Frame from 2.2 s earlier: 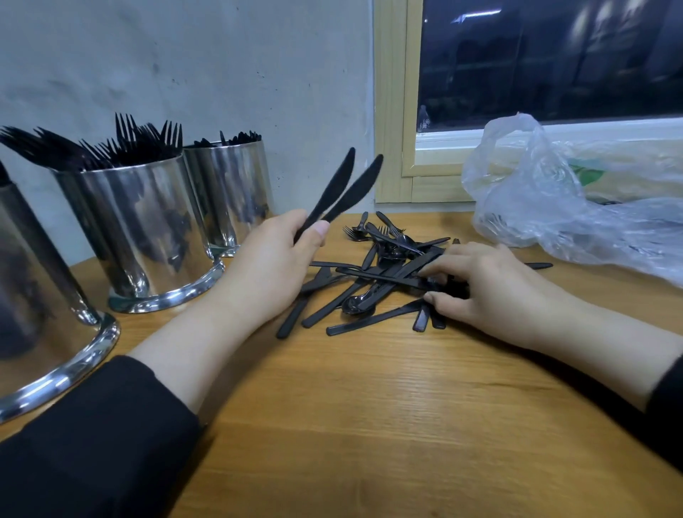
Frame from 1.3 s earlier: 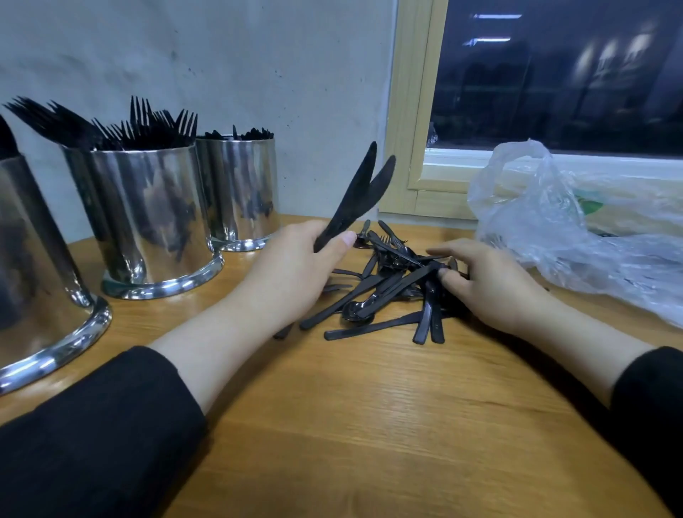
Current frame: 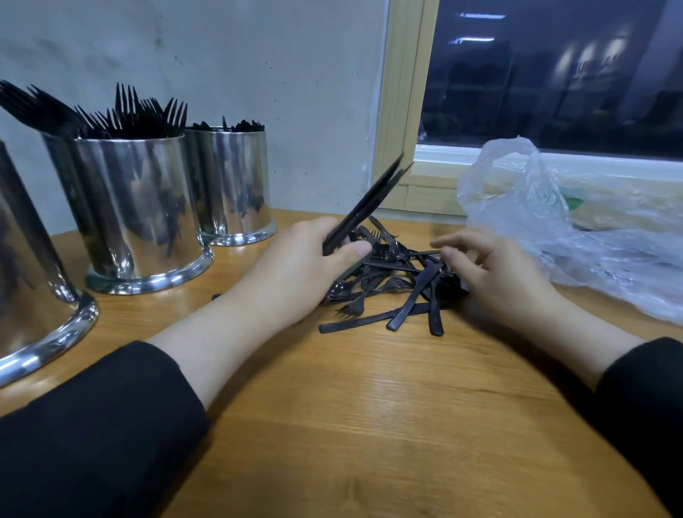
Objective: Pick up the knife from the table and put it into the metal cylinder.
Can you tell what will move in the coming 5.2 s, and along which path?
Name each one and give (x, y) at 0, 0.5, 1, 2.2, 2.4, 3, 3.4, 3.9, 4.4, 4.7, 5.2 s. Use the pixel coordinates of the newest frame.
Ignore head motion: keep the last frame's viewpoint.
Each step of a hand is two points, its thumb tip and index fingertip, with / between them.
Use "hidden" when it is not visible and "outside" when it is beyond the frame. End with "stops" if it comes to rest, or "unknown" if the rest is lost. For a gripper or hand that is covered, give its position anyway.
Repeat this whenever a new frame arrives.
bunch of black plastic knives: (350, 222) (351, 225) (356, 221) (330, 213) (336, 204) (388, 235) (342, 216) (344, 213) (387, 233) (400, 239) (376, 224)
black plastic spoon: hidden hidden (431, 273) (436, 267) (452, 238) (420, 232) (369, 223) (373, 219) (417, 241) (427, 241) (401, 234)
black plastic spoon: hidden hidden hidden hidden hidden hidden (429, 295) (459, 250) (421, 252) (431, 242) hidden
left hand: (368, 240)/(337, 263) (360, 230)/(328, 262) (362, 226)/(355, 265) (352, 227)/(333, 262) (363, 223)/(332, 251) (395, 258)/(399, 274) (353, 235)/(367, 251) (355, 230)/(365, 245) (391, 257)/(400, 273) (408, 264)/(406, 290) (379, 248)/(391, 264)
right hand: (444, 248)/(430, 243) (447, 283)/(418, 273) (442, 273)/(418, 252) (440, 253)/(436, 259) (455, 217)/(450, 225) (433, 212)/(436, 230) (433, 295)/(400, 279) (457, 210)/(456, 210) (447, 221)/(450, 221) (439, 227)/(443, 213) (479, 311)/(445, 294)

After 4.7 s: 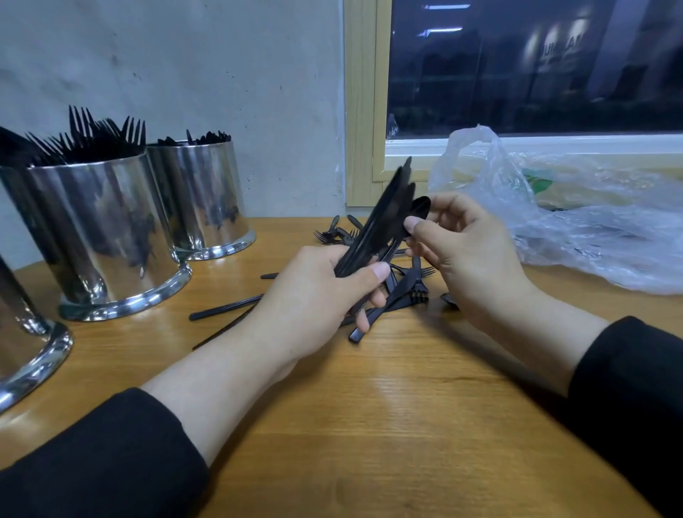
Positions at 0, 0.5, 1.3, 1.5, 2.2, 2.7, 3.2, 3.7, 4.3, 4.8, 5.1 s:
bunch of black plastic knives: (368, 237) (344, 225) (283, 217) (285, 216) (277, 221) (258, 217) (240, 206) (278, 206) outside outside outside
black plastic spoon: (395, 237) (370, 233) (311, 221) (314, 220) (299, 225) (281, 221) (265, 213) (304, 211) outside outside outside
black plastic spoon: (450, 300) (459, 299) (341, 221) (322, 217) hidden hidden hidden hidden hidden hidden hidden
black plastic spoon: hidden hidden (377, 247) (379, 250) (383, 255) (388, 236) (331, 205) (314, 210) hidden hidden hidden
left hand: (378, 261)/(379, 287) (349, 249)/(363, 263) (295, 238)/(310, 244) (297, 238)/(313, 239) (285, 240)/(298, 259) (272, 235)/(284, 246) (254, 226)/(272, 226) (293, 229)/(308, 251) outside outside outside
right hand: (407, 221)/(410, 207) (457, 299)/(422, 286) (371, 181)/(381, 180) (359, 182)/(368, 189) (368, 242)/(379, 237) (384, 195)/(386, 202) (343, 153)/(341, 159) (332, 163)/(333, 170) (166, 291)/(168, 299) outside outside

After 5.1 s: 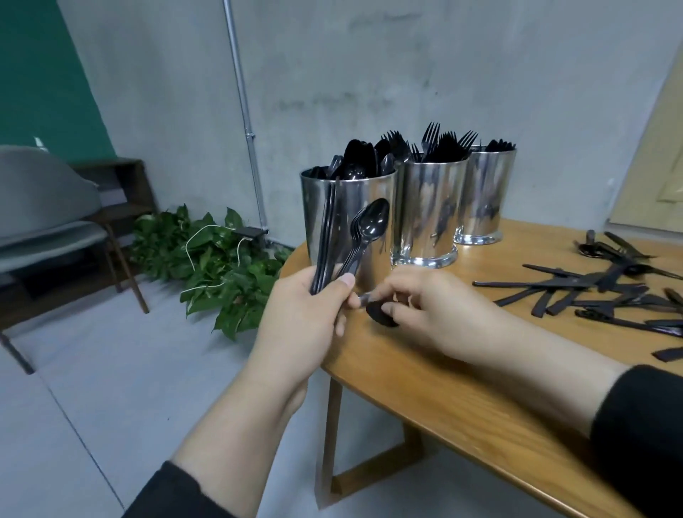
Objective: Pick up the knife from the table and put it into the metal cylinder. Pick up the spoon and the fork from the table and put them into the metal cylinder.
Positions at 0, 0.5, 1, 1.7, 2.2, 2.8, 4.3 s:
bunch of black plastic knives: (327, 244) (411, 209) (482, 176) (262, 147) (261, 159) (412, 132) (483, 145)
black plastic spoon: (357, 250) (445, 205) (518, 177) (393, 49) (331, 147) hidden hidden
black plastic spoon: (384, 313) (477, 196) hidden hidden hidden hidden hidden
left hand: (345, 277)/(352, 300) (434, 230)/(452, 228) (502, 196)/(521, 207) (295, 157)/(313, 179) (290, 174)/(299, 204) (439, 163)/(440, 200) (511, 170)/(522, 162)
right hand: (383, 305)/(369, 304) (495, 155)/(506, 162) (537, 140)/(539, 117) (419, 2)/outside (336, 128)/(327, 128) (448, 87)/(423, 98) (476, 133)/(490, 132)

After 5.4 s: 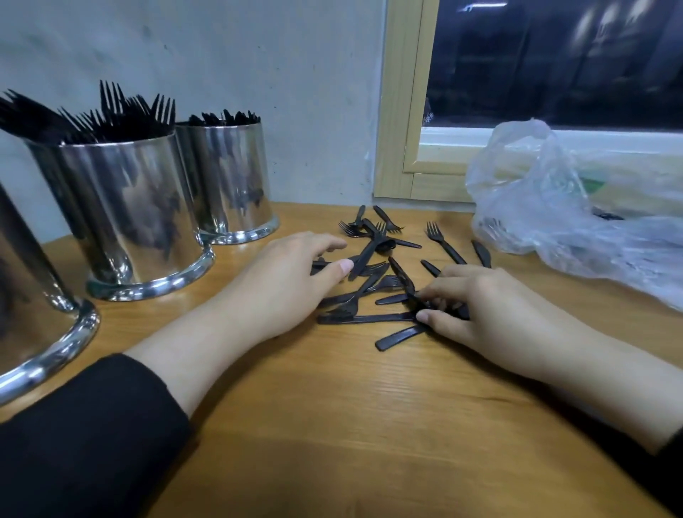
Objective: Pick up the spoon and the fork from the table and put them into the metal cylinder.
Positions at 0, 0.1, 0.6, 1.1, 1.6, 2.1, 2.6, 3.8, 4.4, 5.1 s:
black plastic spoon: (411, 290) (410, 294) (350, 216) (311, 205) (300, 202) (289, 176) (267, 178) (293, 191) (282, 203) (367, 249)
black plastic spoon: (384, 247) (384, 247) (384, 247) (370, 253) (381, 241) (353, 197) (264, 172) hidden hidden hidden
black plastic spoon: (357, 220) (357, 220) (357, 220) (357, 220) (357, 220) (357, 220) (357, 220) (321, 203) hidden hidden
black plastic fork: (355, 298) (355, 298) (355, 298) (355, 298) (355, 298) (355, 298) (355, 298) (355, 298) (346, 317) (430, 228)
left hand: (351, 259)/(352, 235) (349, 255)/(354, 231) (348, 228)/(357, 249) (311, 211)/(317, 245) (301, 205)/(300, 243) (285, 187)/(298, 201) (281, 176)/(290, 213) (296, 191)/(319, 212) (302, 205)/(297, 234) (375, 256)/(384, 278)
right hand: (417, 313)/(411, 303) (421, 304)/(420, 306) (399, 207)/(392, 218) (389, 248)/(384, 247) (404, 239)/(402, 240) (395, 151)/(385, 152) (345, 141)/(340, 146) (337, 174)/(341, 186) (335, 330)/(320, 306) (464, 206)/(458, 217)

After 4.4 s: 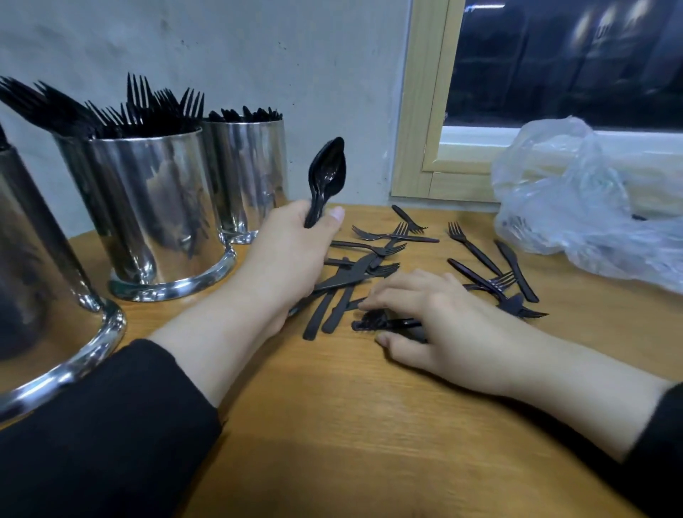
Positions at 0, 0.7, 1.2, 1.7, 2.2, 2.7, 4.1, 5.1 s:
black plastic spoon: (318, 201) (414, 249) (390, 224) (387, 223) (371, 213) (373, 213) (360, 211) (328, 199)
black plastic fork: (376, 318) (469, 227) (423, 203) (416, 194) (404, 206) (419, 216) (400, 209) (362, 195)
black plastic fork: (489, 286) (492, 287) (495, 288) (482, 280) (474, 288) (462, 269) hidden hidden
black plastic fork: (480, 286) (480, 286) (480, 286) (480, 286) (480, 286) (480, 286) (458, 272) hidden
left hand: (338, 203)/(333, 233) (420, 256)/(435, 278) (410, 231)/(420, 239) (398, 232)/(393, 274) (385, 224)/(391, 267) (389, 227)/(396, 241) (369, 221)/(379, 244) (343, 206)/(342, 244)
right hand: (375, 332)/(356, 307) (514, 205)/(507, 216) (524, 301)/(559, 323) (520, 309)/(533, 309) (529, 297)/(543, 303) (531, 249)/(529, 249) (517, 237)/(512, 233) (427, 290)/(411, 266)

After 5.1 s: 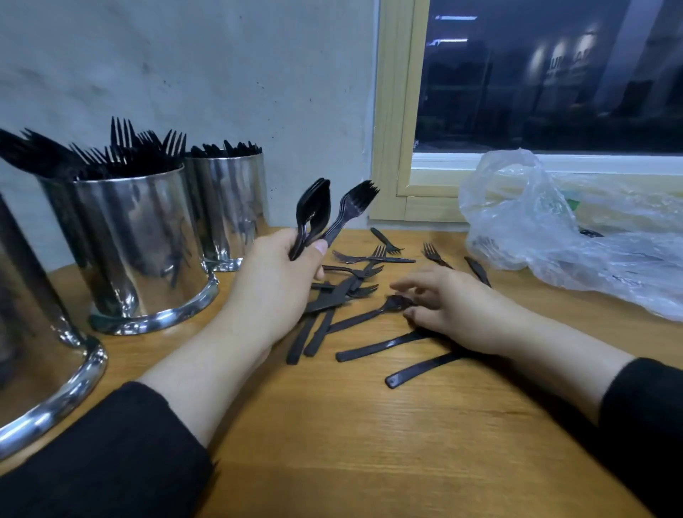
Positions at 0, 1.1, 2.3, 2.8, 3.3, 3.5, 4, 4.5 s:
black plastic spoon: (305, 230) (352, 253) (296, 231) (309, 232) (283, 222) (284, 221) (302, 230) (304, 231)
black plastic fork: (338, 223) (384, 249) (319, 215) (332, 220) (307, 214) (307, 213) (328, 223) (332, 226)
black plastic fork: (441, 262) (441, 262) (354, 230) (335, 228) hidden hidden hidden hidden
black plastic fork: (347, 296) hidden hidden hidden (339, 295) (346, 281) (349, 251) (335, 221)
left hand: (320, 235)/(320, 271) (362, 266)/(353, 299) (309, 234)/(318, 253) (325, 240)/(331, 264) (294, 227)/(303, 257) (290, 227)/(297, 255) (308, 237)/(314, 262) (317, 243)/(320, 274)
right hand: (404, 310)/(388, 288) (444, 244)/(446, 257) (355, 244)/(351, 256) (335, 236)/(333, 267) (365, 283)/(365, 272) (389, 261)/(380, 258) (394, 208)/(386, 208) (383, 201)/(394, 209)

